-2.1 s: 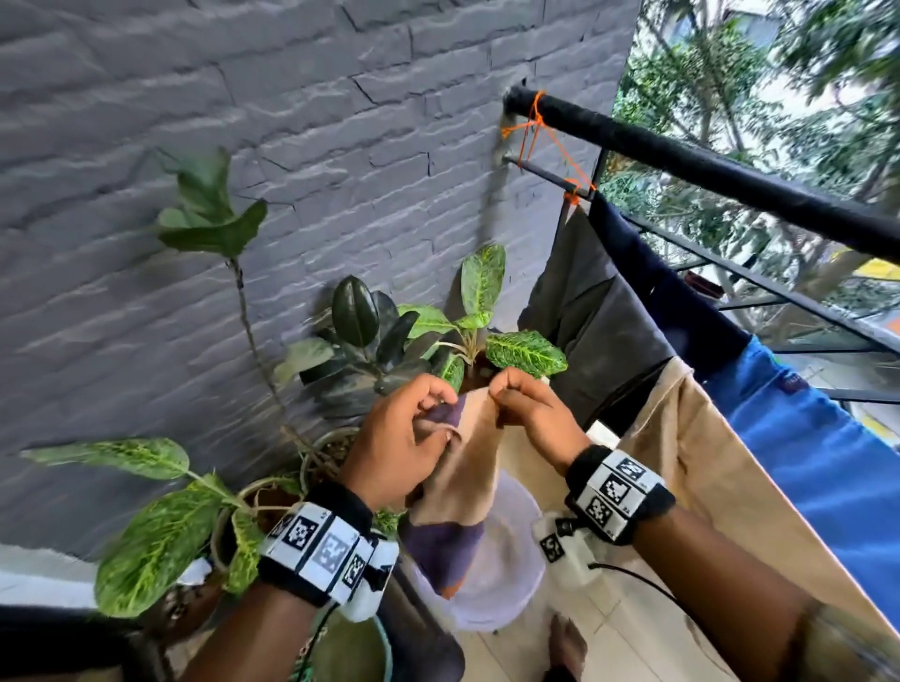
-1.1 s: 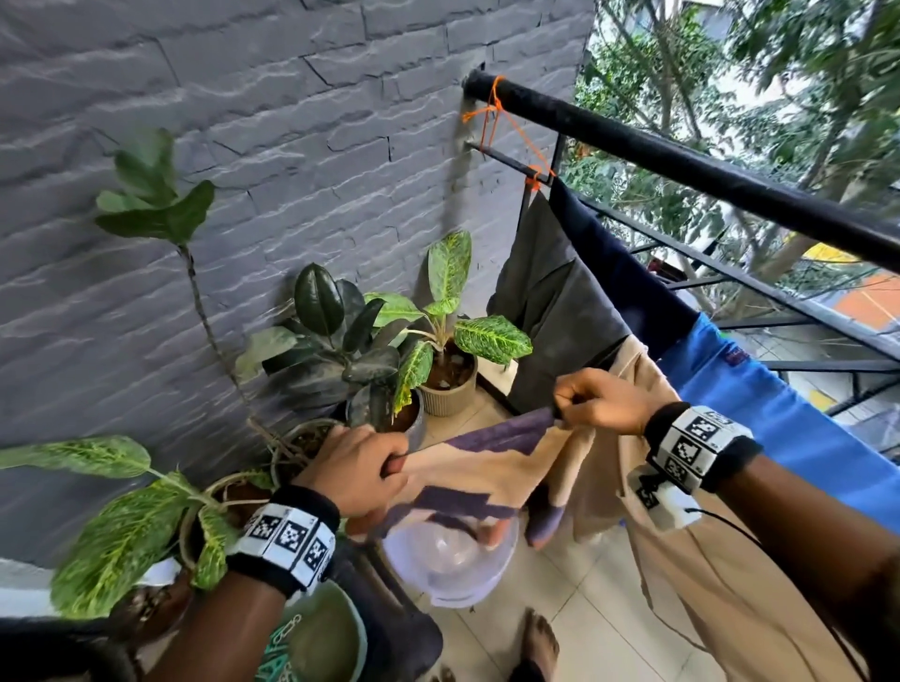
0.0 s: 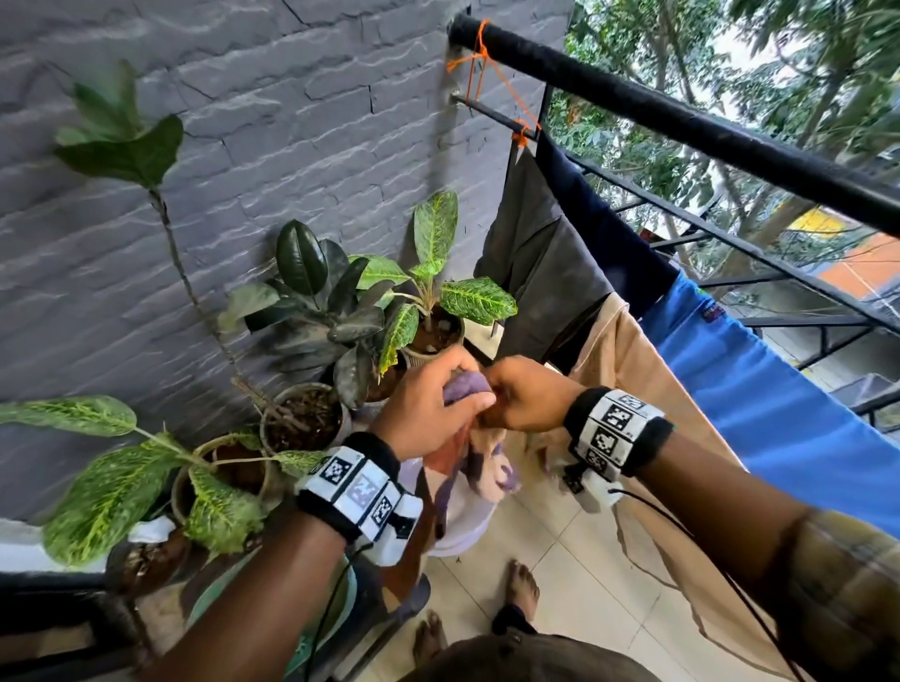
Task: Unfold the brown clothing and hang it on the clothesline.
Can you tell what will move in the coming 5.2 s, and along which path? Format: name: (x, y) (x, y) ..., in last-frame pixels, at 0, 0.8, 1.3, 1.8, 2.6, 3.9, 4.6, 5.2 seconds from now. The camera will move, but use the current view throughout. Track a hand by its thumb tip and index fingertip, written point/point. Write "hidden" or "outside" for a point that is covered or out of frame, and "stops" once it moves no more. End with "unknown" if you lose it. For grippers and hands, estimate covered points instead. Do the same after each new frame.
brown cloth with purple and orange pattern: (461, 450) (503, 483) (612, 601) outside hidden hidden hidden hidden
left hand: (490, 400)/(470, 391) (486, 501)/(483, 482) (470, 581)/(462, 565) outside unknown
right hand: (480, 418)/(495, 412) (526, 434)/(512, 440) (876, 609)/(847, 592) outside unknown

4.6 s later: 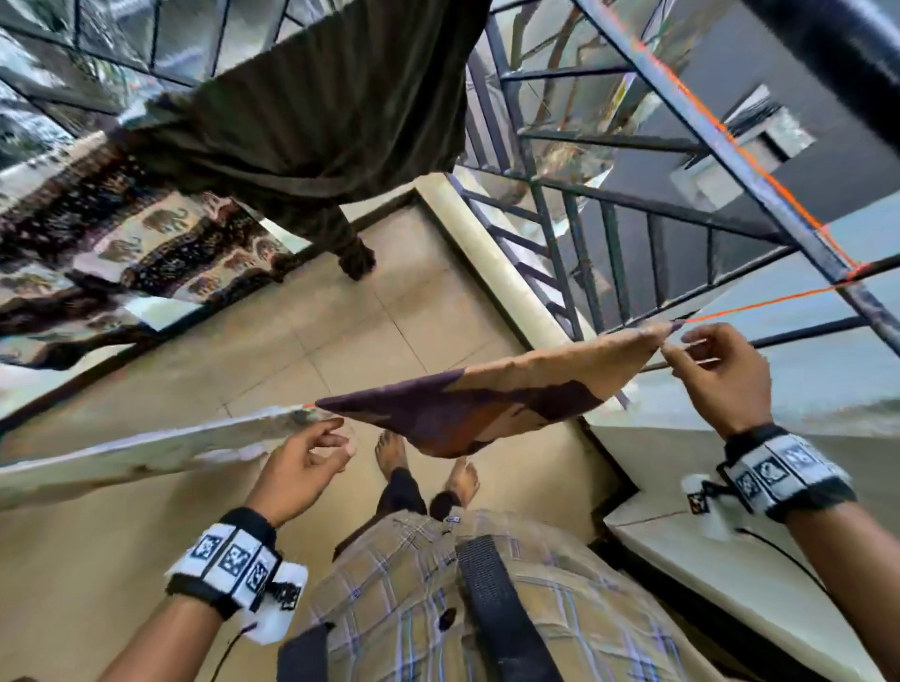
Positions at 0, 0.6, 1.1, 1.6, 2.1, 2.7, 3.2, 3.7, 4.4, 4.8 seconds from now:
brown cloth with purple and orange pattern: (485, 397) (498, 391) (513, 403) (505, 374) (488, 392) (512, 375) (509, 391) (503, 395) (472, 410) (465, 435)
left hand: (353, 445)/(346, 422) (348, 431)/(350, 436) (289, 397)/(277, 359) (315, 392)/(313, 383) (333, 420)/(329, 422) (322, 399)/(326, 412) (340, 420)/(339, 388) (308, 409)/(314, 397) (286, 414)/(298, 395) (17, 562)/(31, 547)
right hand: (663, 344)/(680, 346) (681, 337)/(677, 347) (712, 308)/(716, 315) (676, 326)/(678, 316) (663, 334)/(654, 328) (712, 274)/(690, 271) (664, 338)/(658, 325) (661, 332)/(652, 327) (611, 334)/(597, 314) (180, 397)/(179, 391)

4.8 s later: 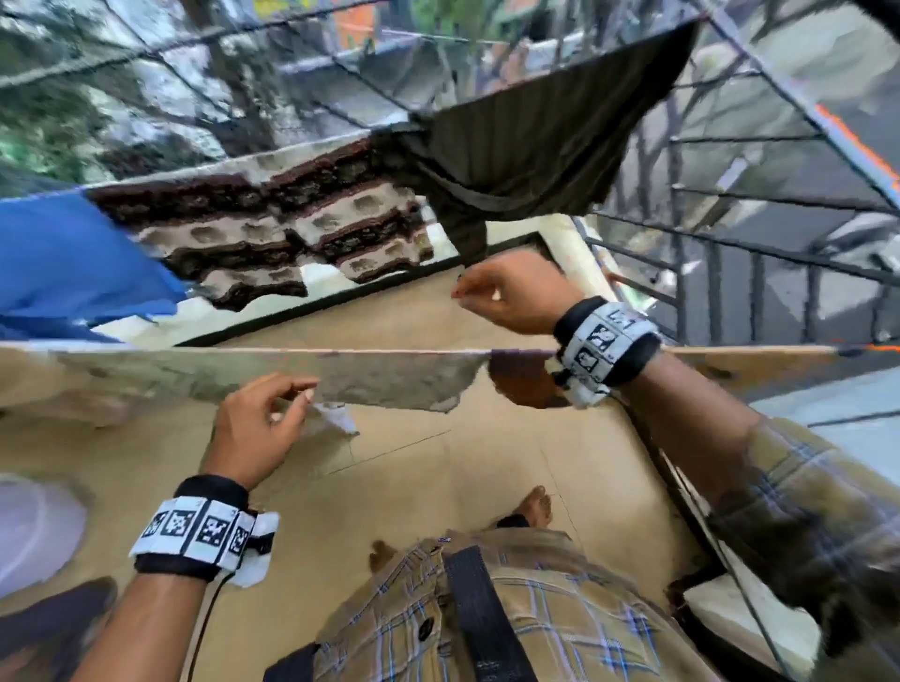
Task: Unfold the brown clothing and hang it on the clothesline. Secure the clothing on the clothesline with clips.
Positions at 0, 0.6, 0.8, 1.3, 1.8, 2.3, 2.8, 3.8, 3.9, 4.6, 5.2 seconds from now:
left hand: (304, 397)/(315, 389) outside outside outside outside outside outside outside outside outside outside
right hand: (457, 300)/(449, 299) (2, 611)/(12, 615) outside outside outside outside outside outside outside outside outside

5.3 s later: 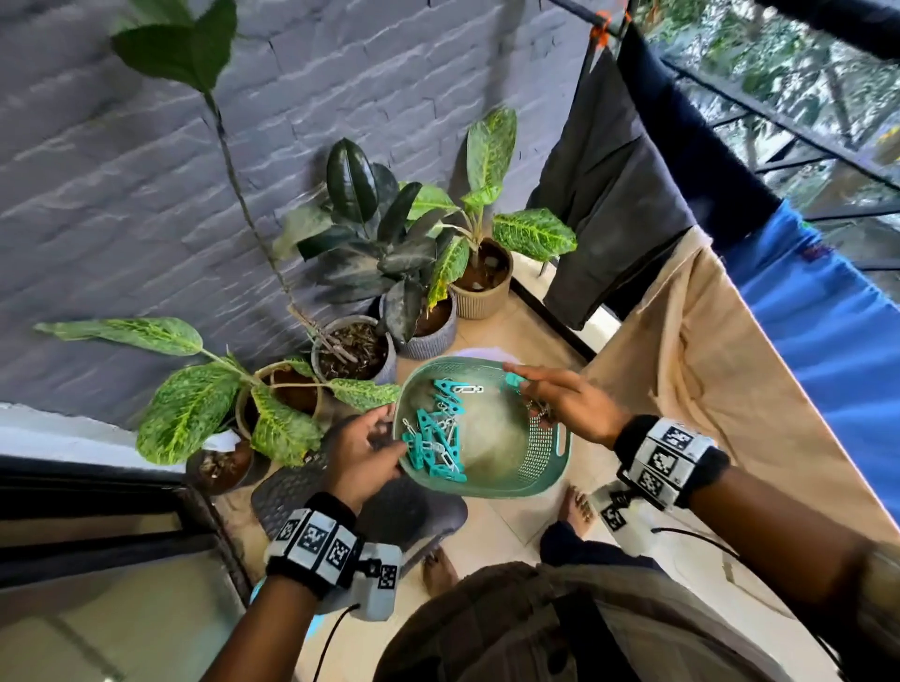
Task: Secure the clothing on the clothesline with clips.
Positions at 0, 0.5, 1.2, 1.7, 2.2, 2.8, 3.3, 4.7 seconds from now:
green plastic basket of clips: (481, 426) (562, 316) (586, 229) (580, 214) (591, 212) (600, 213) (614, 249) (636, 322)
teal clothes clip: (516, 381) (661, 270) (731, 157) (720, 165) (721, 167) (732, 147) stops
teal clothes clip: hidden hidden hidden hidden hidden hidden (580, 230) (626, 316)
left hand: (405, 444)/(394, 403) (495, 342)/(481, 308) (530, 247)/(522, 225) (524, 226)/(513, 208) (532, 223)/(524, 203) (539, 222)/(526, 203) (551, 259)/(544, 232) (565, 335)/(565, 298)
right hand: (525, 383)/(502, 367) (680, 262)/(671, 241) (755, 140)/(755, 136) (751, 137)/(758, 138) (724, 148)/(730, 140) (744, 112)/(747, 120) (593, 238)/(591, 236) (641, 323)/(647, 307)

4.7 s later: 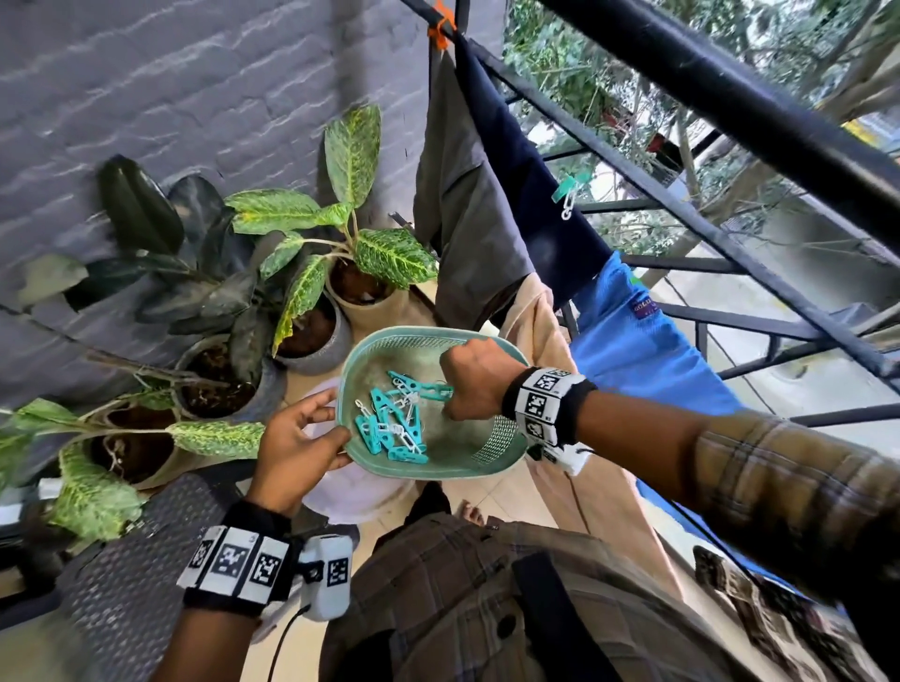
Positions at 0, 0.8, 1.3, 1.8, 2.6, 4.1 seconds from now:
green plastic basket of clips: (436, 405) (492, 419) (530, 406) (521, 451) (549, 529) outside
teal clothes clip: (433, 392) (692, 372) (781, 424) (767, 424) hidden (771, 426)
left hand: (350, 426)/(346, 385) (399, 419)/(403, 379) (433, 393)/(447, 354) (425, 437)/(434, 395) (437, 516)/(458, 485) outside/(446, 631)
right hand: (447, 403)/(459, 380) (721, 389)/(722, 386) (800, 433)/(800, 422) (757, 438)/(769, 422) (765, 417)/(765, 407) (482, 603)/(502, 583)

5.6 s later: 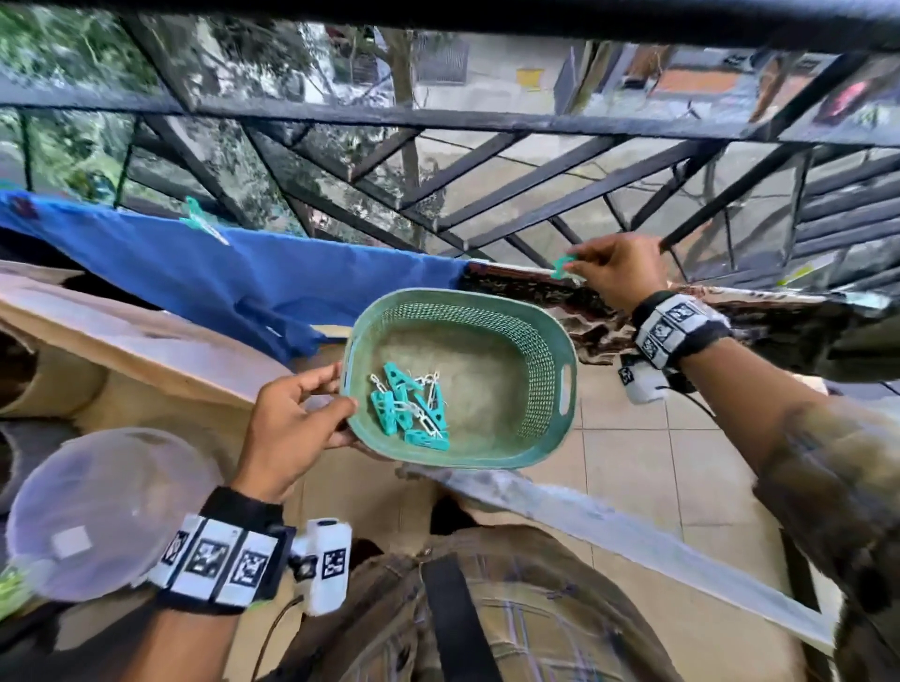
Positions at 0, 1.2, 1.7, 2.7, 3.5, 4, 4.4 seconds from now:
green plastic basket of clips: (460, 377) (484, 360) (483, 363) (368, 606) outside outside (872, 631)
left hand: (351, 404)/(358, 370) (384, 389)/(377, 356) (380, 397)/(373, 362) (242, 664)/(237, 614) outside outside/(529, 678) (761, 653)/(748, 601)
right hand: (572, 263)/(574, 253) (557, 279)/(559, 256) (565, 249)/(568, 228) (330, 577)/(292, 575) outside outside outside

